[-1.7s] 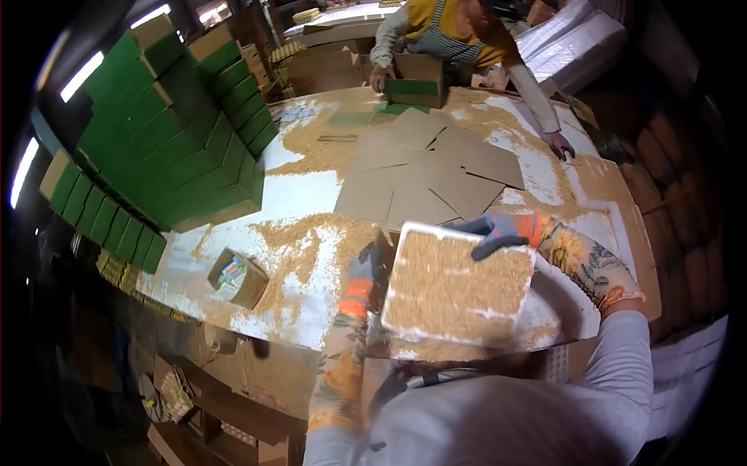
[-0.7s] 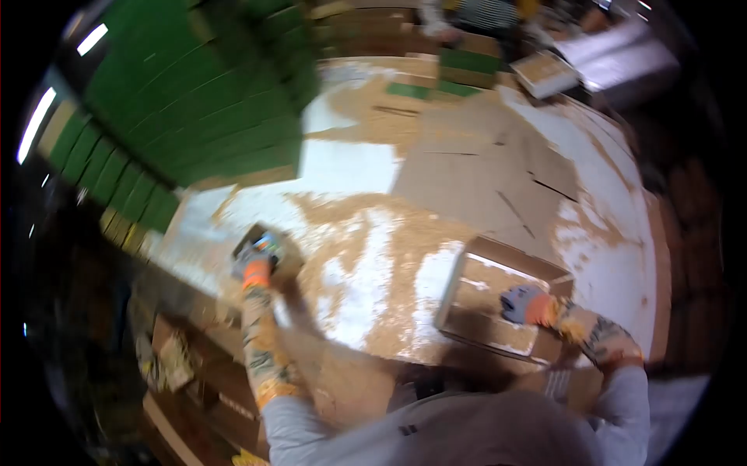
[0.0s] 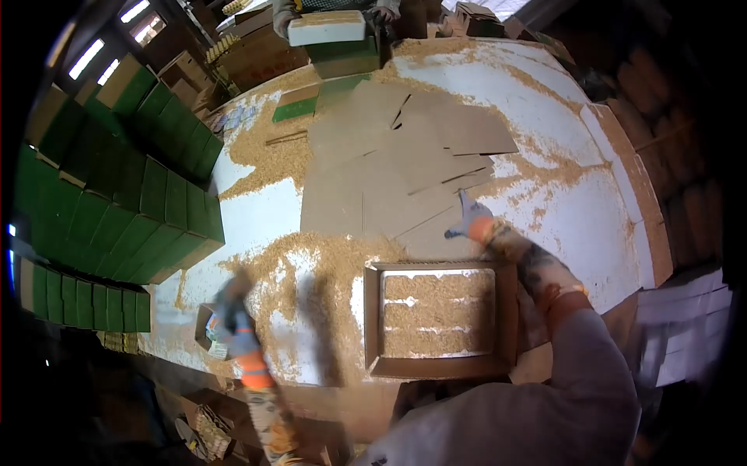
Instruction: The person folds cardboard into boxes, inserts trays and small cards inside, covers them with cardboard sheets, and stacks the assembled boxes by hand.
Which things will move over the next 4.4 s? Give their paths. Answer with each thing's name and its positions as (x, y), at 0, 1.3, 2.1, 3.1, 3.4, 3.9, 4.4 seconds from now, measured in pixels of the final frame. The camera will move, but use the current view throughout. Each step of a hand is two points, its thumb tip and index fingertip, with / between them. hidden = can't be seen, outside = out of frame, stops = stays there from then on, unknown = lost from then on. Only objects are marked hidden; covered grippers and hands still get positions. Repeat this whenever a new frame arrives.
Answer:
green and brown cardboard box: (439, 319) (450, 309) (266, 249) hidden hidden hidden hidden
brown cardboard sheet: (441, 233) (437, 305) hidden hidden hidden hidden hidden
left hand: (242, 303)/(236, 291) (427, 319)/(401, 294) (381, 327)/(370, 309) (453, 398)/(460, 383) (471, 429)/(486, 424) outside outside
right hand: (450, 236)/(464, 197) (482, 313)/(486, 285) (316, 237)/(306, 244) outside/(508, 462) outside unknown

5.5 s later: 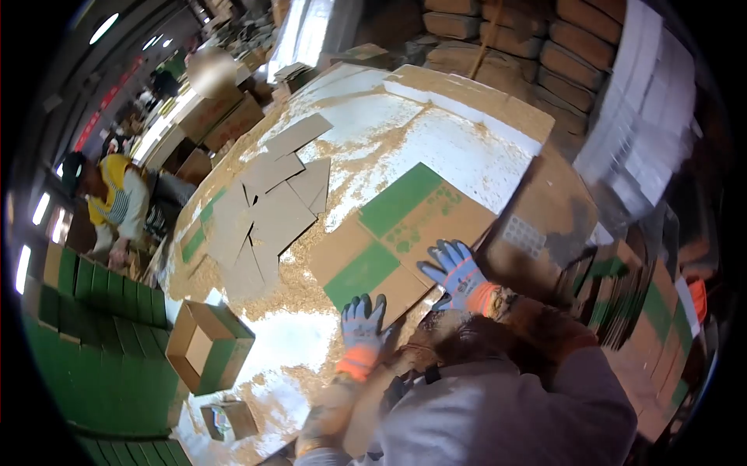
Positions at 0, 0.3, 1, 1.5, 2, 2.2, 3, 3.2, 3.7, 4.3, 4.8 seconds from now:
green and brown cardboard box: (399, 242) (409, 220) (353, 236) (368, 242) (372, 225) (373, 223) (371, 224) (394, 257) (396, 243) (366, 228) (366, 228)
white foam tray with husks: hidden hidden hidden hidden hidden hidden (418, 105) (338, 179) (384, 212) (360, 228) (355, 219)
small cardboard box of cards: (229, 421) (229, 421) (229, 421) (229, 421) (229, 421) (229, 421) (229, 421) (229, 421) (229, 421) (229, 421) (255, 381)
brown cardboard sheet: hidden hidden hidden hidden hidden hidden (285, 199) (285, 199) (285, 199) (285, 199) (277, 218)
left hand: (393, 326)/(382, 297) (353, 283)/(350, 273) (354, 269)/(350, 251) (322, 258)/(311, 245) (315, 284)/(300, 274) (323, 236)/(299, 225) (314, 235)/(293, 228) (302, 250)/(296, 246) (299, 241)/(294, 238) (245, 412)/(223, 416) (263, 379)/(252, 379)
right hand: (432, 294)/(430, 263) (412, 210)/(398, 193) (411, 231)/(378, 225) (403, 224)/(374, 186) (443, 224)/(432, 204) (490, 118)/(491, 104) (465, 90)/(451, 101) (386, 131)/(374, 146) (408, 169)/(394, 172) (374, 242)/(356, 228) (285, 226)/(282, 195)

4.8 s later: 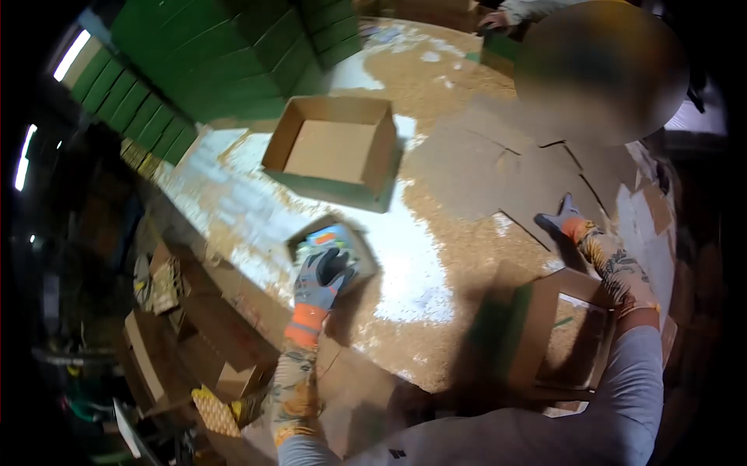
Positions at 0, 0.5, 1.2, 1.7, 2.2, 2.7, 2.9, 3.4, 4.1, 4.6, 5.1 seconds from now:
green and brown cardboard box: (563, 336) (563, 336) (563, 336) (563, 336) (569, 336) (556, 334) (571, 324) (402, 111) (332, 125) stops
green and brown cardboard box: (493, 326) (493, 326) (493, 326) (493, 326) (493, 326) (493, 326) (493, 326) (493, 326) (553, 330) (585, 358) (613, 357)
small cardboard box of cards: (331, 253) (367, 274) stops
brown cardboard sheet: (543, 196) (548, 187) (658, 306) (562, 345) (590, 335) (580, 329) (587, 313) (415, 105) hidden hidden hidden
left hand: (342, 272)/(334, 253) (349, 272)/(347, 255) (572, 362)/(573, 348) (345, 268)/(331, 264) (574, 363)/(585, 349) (530, 354)/(539, 324) (563, 334)/(556, 287) (254, 168)/(271, 159) (439, 294)/(420, 256) (542, 399)/(563, 387) (564, 395)/(573, 385)
right hand: (543, 219)/(571, 197) (567, 194)/(567, 196) (651, 369)/(671, 348) (543, 395)/(533, 379) (603, 368)/(599, 348) (582, 363)/(589, 342) (605, 342)/(599, 320) (458, 151)/(464, 139) (538, 357)/(565, 327) (560, 410)/(572, 394) (600, 394)/(625, 372)

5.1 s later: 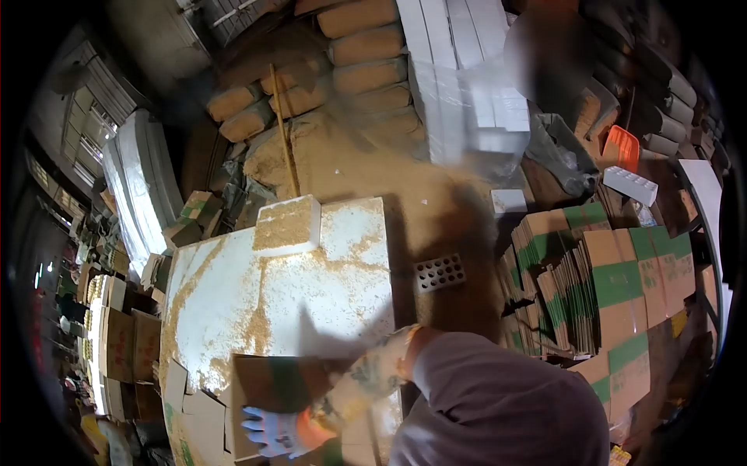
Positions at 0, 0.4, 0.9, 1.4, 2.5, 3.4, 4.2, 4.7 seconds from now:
green and brown cardboard box: (280, 408) (290, 463) outside (287, 449) (290, 448) outside (289, 445) (289, 445)
white foam tray with husks: (287, 225) (287, 225) (287, 225) (287, 225) (328, 327) outside (288, 455) outside
brown cardboard sheet: (205, 425) (205, 425) (205, 425) (205, 425) (205, 425) (205, 425) (205, 425) (240, 443)
left hand: (335, 427)/(323, 423) outside outside outside outside outside outside outside
right hand: (291, 459)/(264, 450) (334, 463)/outside (284, 465)/(258, 463) (310, 430)/(279, 403) (322, 306)/(308, 288) (256, 456)/(254, 451) outside (243, 429)/(225, 409)

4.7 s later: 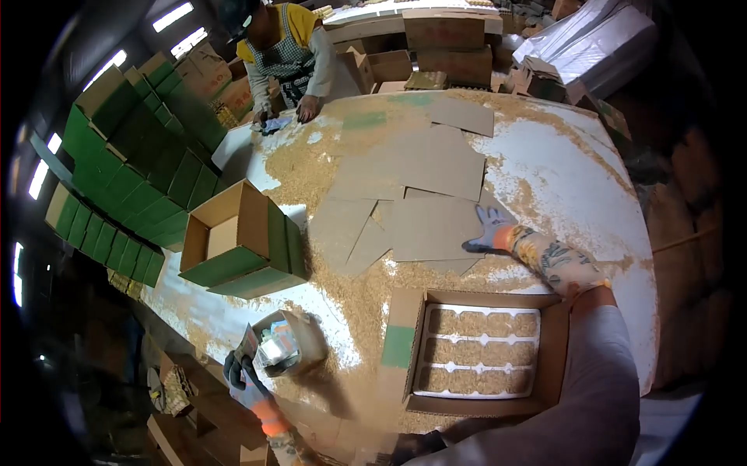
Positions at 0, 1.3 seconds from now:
brown cardboard sheet: (437, 228) (492, 360)
left hand: (243, 360)/(243, 359) (387, 338)/(418, 329)
right hand: (466, 243)/(482, 209) (587, 344)/(588, 319)

